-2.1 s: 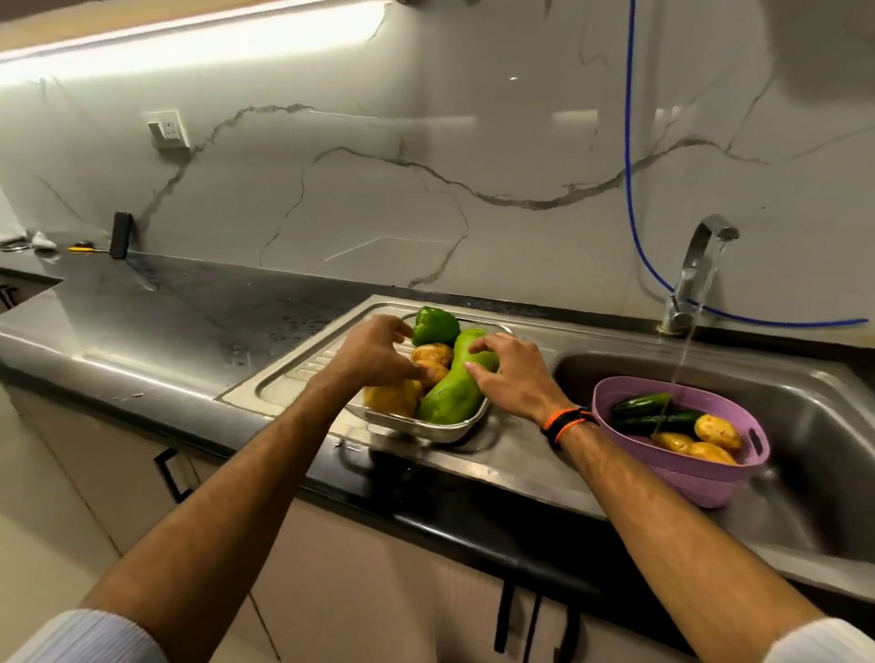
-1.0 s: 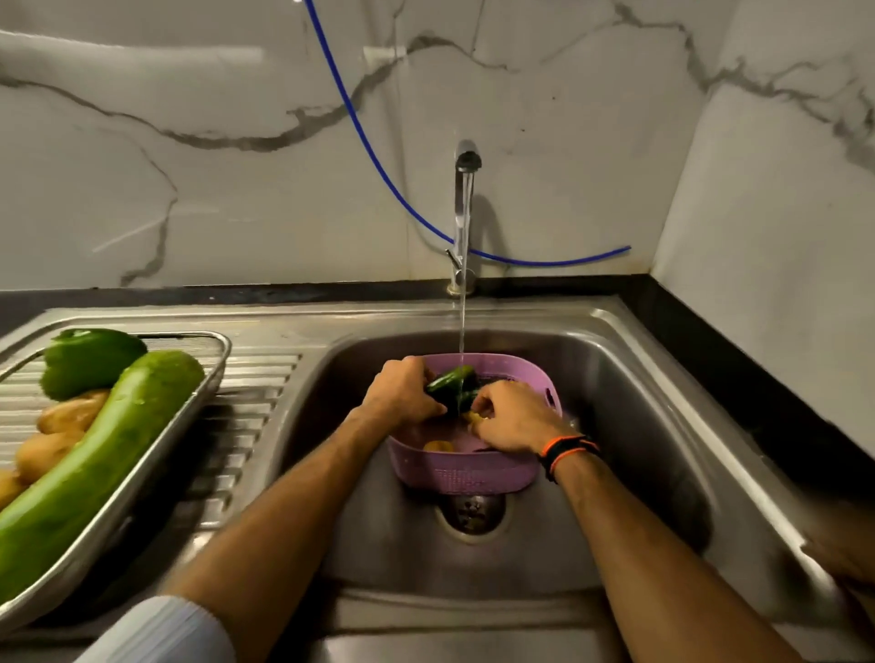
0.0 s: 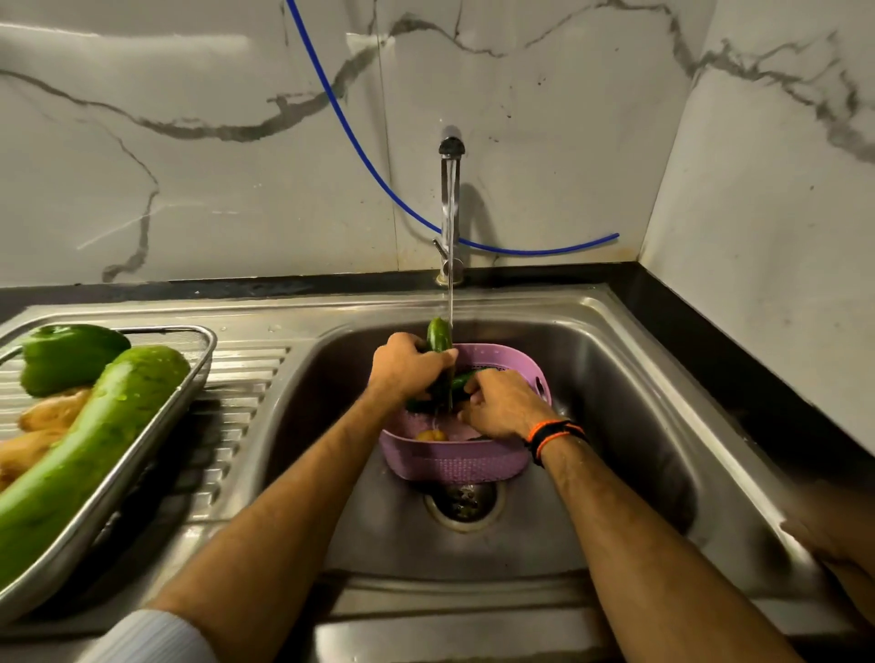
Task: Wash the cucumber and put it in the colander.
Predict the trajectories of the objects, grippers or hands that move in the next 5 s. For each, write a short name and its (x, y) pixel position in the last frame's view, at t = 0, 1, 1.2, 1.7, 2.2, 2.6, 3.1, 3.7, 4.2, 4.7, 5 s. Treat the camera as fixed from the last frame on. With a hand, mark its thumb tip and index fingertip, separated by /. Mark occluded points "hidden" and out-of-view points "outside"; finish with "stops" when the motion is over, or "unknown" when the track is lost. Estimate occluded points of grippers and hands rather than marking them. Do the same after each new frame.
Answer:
short green cucumber: (439, 350) (436, 336) (437, 347) (436, 332) (445, 337) (440, 333) (452, 335) (440, 335) stops
left hand: (454, 351)/(436, 353) (450, 352)/(446, 331) (445, 347)/(447, 328) (444, 343)/(443, 325) (457, 345)/(454, 325) (451, 341)/(444, 322) (444, 343)/(453, 331) (453, 342)/(453, 323) (441, 335)/(440, 323) (447, 336)/(444, 323) (449, 337)/(447, 323)
right hand: (462, 414)/(468, 401) (441, 310)/(452, 303) (442, 320)/(445, 307) (441, 323)/(446, 304) (454, 313)/(458, 298) (447, 323)/(452, 303) (453, 320)/(461, 305) (452, 313)/(456, 300) (438, 316)/(446, 299) (443, 320)/(447, 301) (446, 321)/(451, 300)

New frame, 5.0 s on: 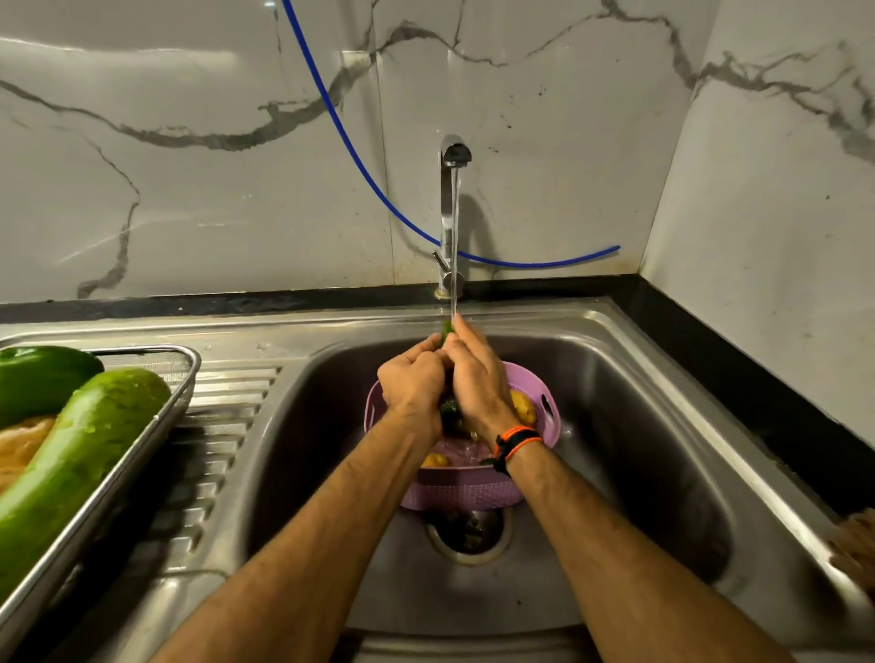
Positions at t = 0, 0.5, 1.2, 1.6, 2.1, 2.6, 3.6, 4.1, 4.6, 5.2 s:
right hand: (449, 337)/(453, 315) (454, 331)/(458, 312) (459, 332)/(459, 310) (440, 326)/(451, 310) (432, 331)/(447, 311) (442, 330)/(455, 311) (454, 331)/(451, 312) (455, 324)/(455, 308) (451, 325)/(452, 313) (462, 328)/(462, 313)

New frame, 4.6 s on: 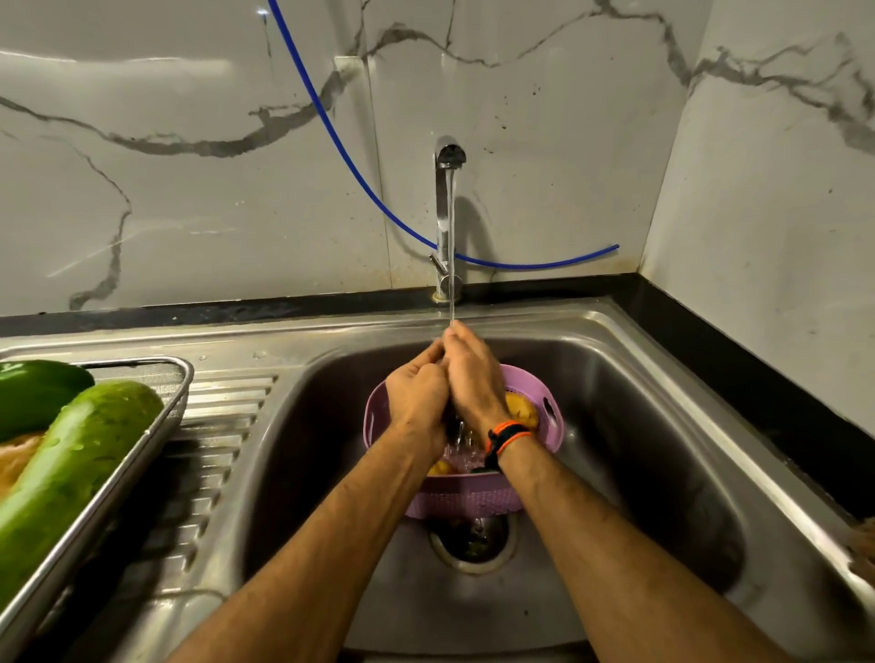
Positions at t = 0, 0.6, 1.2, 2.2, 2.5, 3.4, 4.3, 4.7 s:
short green cucumber: hidden (457, 360) (439, 360) (477, 352) (467, 352) (409, 389) hidden hidden
left hand: (455, 361)/(459, 341) (452, 365)/(451, 340) (411, 357)/(410, 361) (399, 342)/(441, 354) (400, 339)/(437, 351) (419, 354)/(399, 358) (357, 458)/(342, 417) (339, 381)/(334, 312)
right hand: (450, 330)/(450, 317) (461, 332)/(460, 317) (459, 356)/(467, 337) (508, 357)/(509, 334) (498, 356)/(501, 334) (433, 383)/(415, 370) (382, 482)/(383, 466) (384, 482)/(388, 461)

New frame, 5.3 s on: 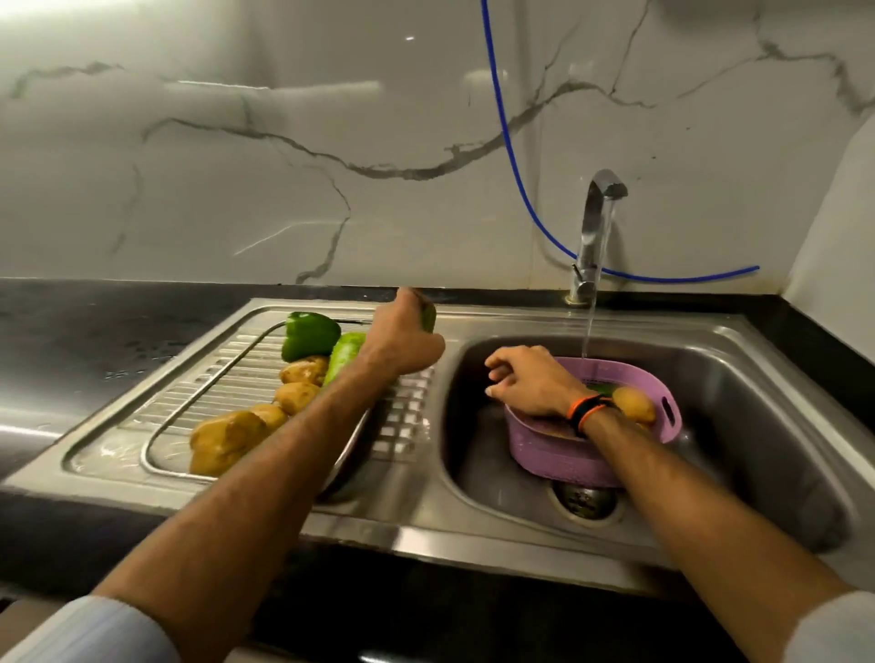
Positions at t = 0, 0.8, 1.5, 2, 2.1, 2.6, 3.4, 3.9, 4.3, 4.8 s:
short green cucumber: (427, 319) hidden hidden (248, 383) (248, 383) (248, 383) (248, 383) hidden hidden hidden
small yellow potato: hidden hidden hidden hidden hidden hidden (574, 373) (584, 355) (583, 345) (583, 341)
left hand: (432, 341)/(420, 305) (274, 387)/(267, 359) (343, 337)/(332, 314) (523, 380)/(511, 357) (540, 394)/(527, 369) (582, 432)/(559, 417) (578, 386)/(579, 377) (589, 370)/(596, 353) (588, 360)/(584, 343) (586, 362)/(582, 338)
right hand: (488, 390)/(485, 367) (337, 377)/(349, 360) (387, 353)/(394, 330) (584, 392)/(585, 370) (602, 402)/(602, 383) (618, 420)/(626, 420) (600, 403)/(598, 381) (588, 333)/(582, 335) (589, 329)/(582, 326) (591, 325)/(576, 326)

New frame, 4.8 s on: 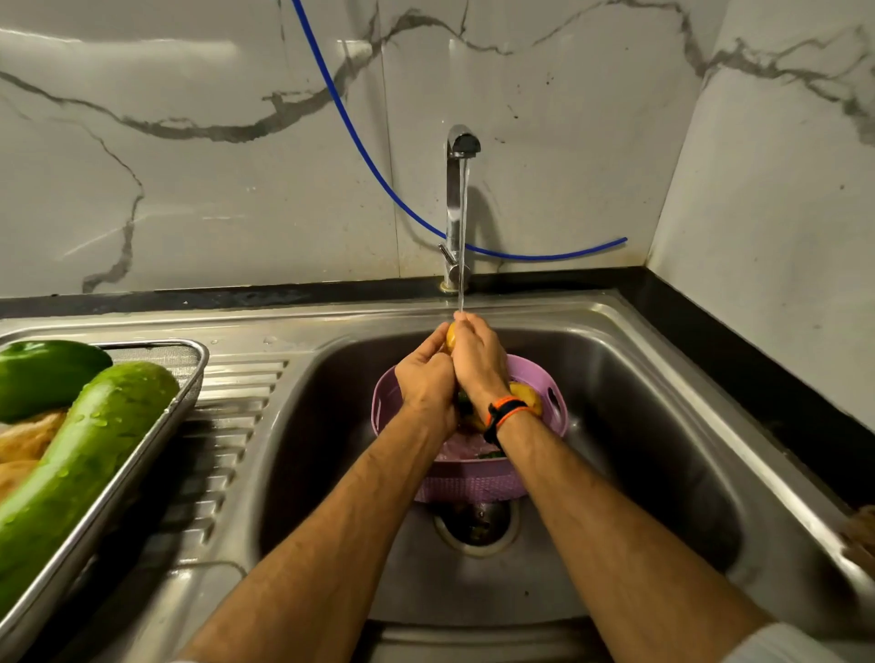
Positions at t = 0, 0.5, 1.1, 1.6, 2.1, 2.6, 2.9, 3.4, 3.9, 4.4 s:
right hand: (461, 317)/(447, 319) (458, 316)/(435, 329) (447, 319)/(440, 341) (454, 316)/(450, 325) (452, 311)/(438, 331) (448, 319)/(435, 327) (448, 317)/(435, 332) (453, 315)/(441, 328) (467, 305)/(451, 308) (455, 311)/(444, 312)

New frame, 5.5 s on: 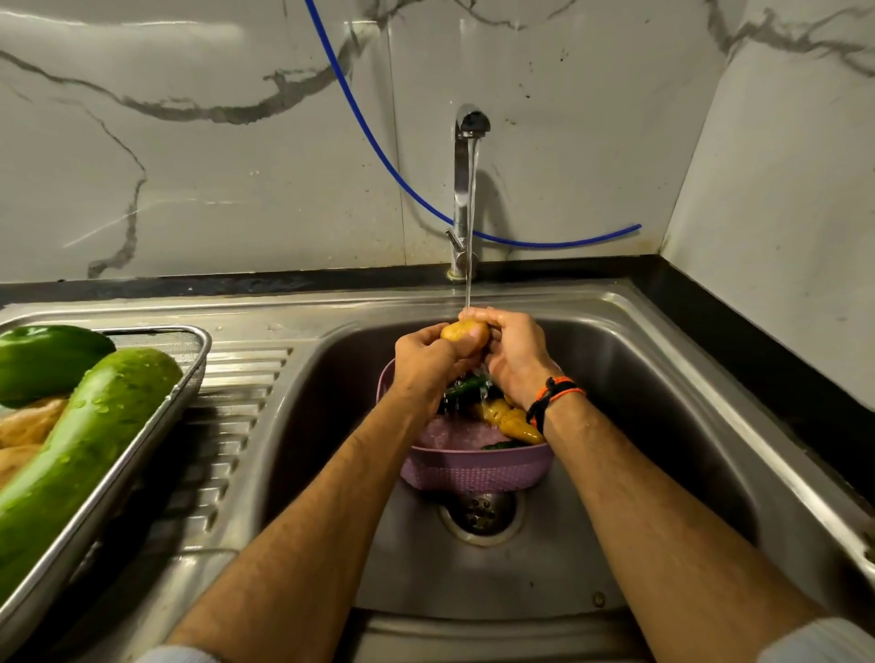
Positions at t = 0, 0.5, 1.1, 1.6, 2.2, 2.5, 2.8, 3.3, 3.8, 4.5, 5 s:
small yellow potato: (463, 334) (423, 349) (365, 371) (306, 338) (66, 411) (42, 439) (22, 450) outside stops
long dark green cucumber: (466, 391) (466, 391) (466, 391) (466, 391) (466, 391) (466, 391) (466, 391) (466, 391) (485, 382) (455, 379) (459, 362)
left hand: (478, 338)/(462, 332) (384, 385)/(380, 374) (361, 395)/(360, 363) (298, 366)/(260, 313) outside outside (70, 397)/(40, 338) (432, 407)/(412, 368) (469, 405)/(457, 384) (468, 368)/(461, 363) (456, 341)/(466, 332)
right hand: (477, 317)/(462, 312) (415, 375)/(393, 383) (401, 438)/(405, 441) (346, 385)/(345, 368) (38, 427)/(53, 398) (54, 435)/(63, 405) (159, 381)/(158, 346) (493, 387)/(486, 364) (499, 410)/(497, 395) (497, 393)/(492, 378) (443, 312)/(465, 302)

